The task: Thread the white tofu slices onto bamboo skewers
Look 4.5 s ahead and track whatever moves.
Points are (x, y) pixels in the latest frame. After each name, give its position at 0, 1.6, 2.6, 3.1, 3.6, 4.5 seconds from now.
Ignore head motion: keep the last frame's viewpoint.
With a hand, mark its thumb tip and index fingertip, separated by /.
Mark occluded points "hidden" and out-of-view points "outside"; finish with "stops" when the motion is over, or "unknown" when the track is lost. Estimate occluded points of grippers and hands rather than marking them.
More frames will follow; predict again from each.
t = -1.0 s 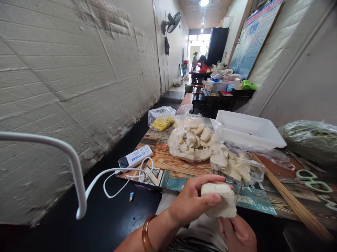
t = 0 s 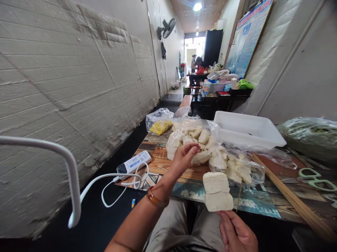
bamboo skewer with tofu: (219, 200) (215, 202) (210, 204) stops
white tofu slice: (216, 183) (211, 183) (205, 186) stops
white tofu slice: hidden (193, 161) (193, 169) (192, 170) (193, 171) (197, 173)
left hand: (197, 147)/(200, 146) (197, 160)/(197, 156) (192, 169)/(196, 161) (189, 165)/(196, 161) (190, 166)/(196, 162) (195, 171)/(201, 164)

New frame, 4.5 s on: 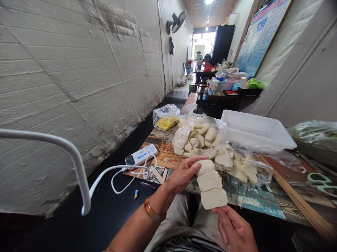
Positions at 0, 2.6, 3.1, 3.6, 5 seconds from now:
bamboo skewer with tofu: (213, 197) hidden hidden (220, 198) (265, 202)
white tofu slice: (210, 181) hidden hidden (217, 182) (264, 188)
white tofu slice: (205, 167) (210, 174) (210, 174) (211, 167) (259, 174)
left hand: (204, 165)/(209, 159) (216, 178)/(217, 178) (216, 179)/(217, 178) (200, 158)/(217, 166) (249, 153)/(248, 154)

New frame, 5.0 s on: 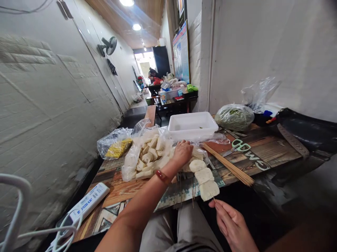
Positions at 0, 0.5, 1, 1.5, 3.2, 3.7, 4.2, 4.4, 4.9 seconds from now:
bamboo skewer with tofu: (208, 188) (195, 173) (198, 163) (197, 163) (194, 165) stops
white tofu slice: (204, 176) (192, 163) hidden hidden hidden hidden hidden hidden hidden
white tofu slice: (198, 166) (190, 156) hidden hidden hidden hidden hidden hidden hidden
bundle of bamboo skewers: (228, 165) (228, 165) (228, 165) (228, 165) (228, 165) (228, 165) (224, 161) (226, 155) (216, 157)
left hand: (191, 150)/(192, 151) (194, 139)/(195, 140) (197, 143)/(196, 145) (196, 142)/(196, 144) (188, 168)/(190, 163) (163, 183)/(166, 179) stops
right hand: (215, 203)/(209, 209) (201, 184)/(198, 189) (200, 171)/(195, 174) (198, 170)/(195, 173) (213, 180)/(212, 178) (230, 173)/(229, 167) (229, 166)/(229, 167) (232, 164)/(233, 165) (211, 156)/(208, 157)

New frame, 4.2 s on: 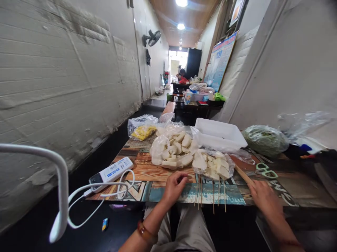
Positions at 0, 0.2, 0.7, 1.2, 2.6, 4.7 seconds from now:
bundle of bamboo skewers: (245, 178) (250, 172) (251, 170) (237, 168) (227, 183) (256, 164)
left hand: (186, 178)/(188, 177) (186, 177)/(188, 176) (188, 176)/(189, 175) (206, 194)/(204, 197) (198, 209)/(198, 214) (188, 193)/(183, 201)
right hand: (251, 184)/(250, 185) (255, 184)/(256, 185) (251, 167)/(242, 168) (240, 165)/(230, 170) (213, 181)/(218, 190) (251, 176)/(255, 174)

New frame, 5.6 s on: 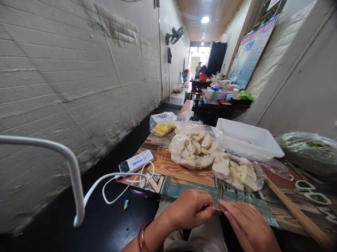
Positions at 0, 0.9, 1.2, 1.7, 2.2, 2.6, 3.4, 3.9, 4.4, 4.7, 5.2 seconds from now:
single bamboo skewer: (219, 209) (209, 186) (199, 177) (201, 180) (204, 178) (201, 165) (207, 163) (214, 194) (230, 188) (234, 180) (215, 196)
white tofu slice: hidden hidden hidden hidden hidden hidden (188, 152) (205, 171) (204, 180) (200, 182) (194, 171)
left hand: (212, 211)/(204, 213) (186, 172)/(187, 171) (188, 172)/(189, 175) (183, 164)/(184, 165) (185, 163)/(187, 164) (184, 164)/(185, 163) (185, 152)/(184, 153) (200, 168)/(202, 166) (211, 189)/(209, 172) (205, 185)/(203, 178) (195, 168)/(195, 164)
right hand: (229, 218)/(220, 204) (209, 191)/(202, 187) (199, 181)/(194, 176) (201, 187)/(196, 181) (204, 184)/(198, 179) (199, 165)/(196, 165) (207, 165)/(203, 167) (210, 179)/(208, 174) (209, 185)/(209, 182) (229, 182)/(216, 173) (216, 209)/(208, 200)

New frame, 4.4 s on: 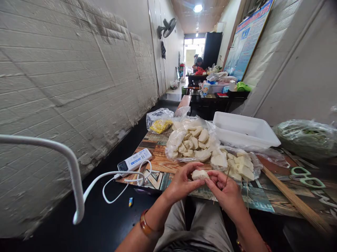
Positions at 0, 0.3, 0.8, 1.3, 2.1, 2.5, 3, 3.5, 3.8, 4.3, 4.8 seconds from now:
single bamboo skewer: (226, 181) (229, 173) (211, 189) (201, 190) (201, 192) (202, 192) (202, 190) (204, 191) (206, 195) (212, 203) (213, 211)
white tofu slice: (200, 175) (197, 177) (190, 167) (191, 168) (191, 169) (191, 170) (193, 172) (196, 175) (197, 177) (203, 188) (207, 196)
left hand: (207, 183)/(205, 167) (201, 179)/(199, 173) (191, 164)/(191, 159) (192, 165)/(193, 161) (192, 166)/(194, 161) (192, 167)/(194, 162) (195, 171)/(195, 164) (199, 176)/(198, 166) (195, 174)/(199, 167) (205, 189)/(206, 180) (209, 200)/(212, 189)
right hand: (206, 179)/(205, 176) (223, 175)/(212, 167) (212, 202)/(204, 194) (205, 205)/(199, 192) (205, 206)/(200, 189) (206, 206)/(200, 191) (206, 204)/(200, 190) (207, 205)/(202, 191) (208, 207)/(202, 200) (212, 213)/(208, 206) (213, 214)/(211, 215)

